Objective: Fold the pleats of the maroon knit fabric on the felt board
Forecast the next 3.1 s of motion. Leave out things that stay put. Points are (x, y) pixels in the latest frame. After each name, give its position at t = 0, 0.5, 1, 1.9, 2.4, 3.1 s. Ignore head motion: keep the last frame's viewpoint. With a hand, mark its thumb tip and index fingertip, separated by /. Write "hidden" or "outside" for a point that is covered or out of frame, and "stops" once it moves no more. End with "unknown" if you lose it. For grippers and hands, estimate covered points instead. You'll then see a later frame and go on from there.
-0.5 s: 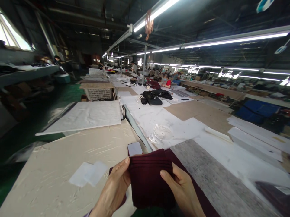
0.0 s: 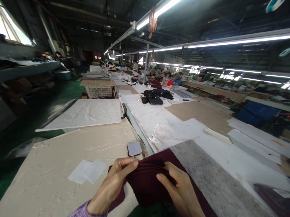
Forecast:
left hand: (140, 162)/(144, 165) (136, 160)/(140, 165) (127, 157)/(139, 157) (143, 169)/(146, 162) (132, 160)/(143, 156) (130, 160)/(142, 157)
right hand: (159, 172)/(159, 180) (157, 171)/(159, 179) (160, 168)/(155, 165) (160, 168)/(159, 171) (161, 169)/(160, 174) (161, 171)/(161, 178)

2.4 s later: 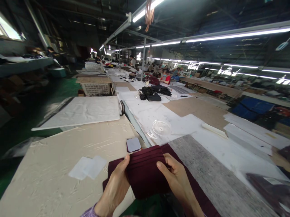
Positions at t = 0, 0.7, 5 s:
maroon knit fabric: (147, 172) (147, 174) outside
left hand: (130, 154)/(142, 151) (128, 155)/(141, 151) outside

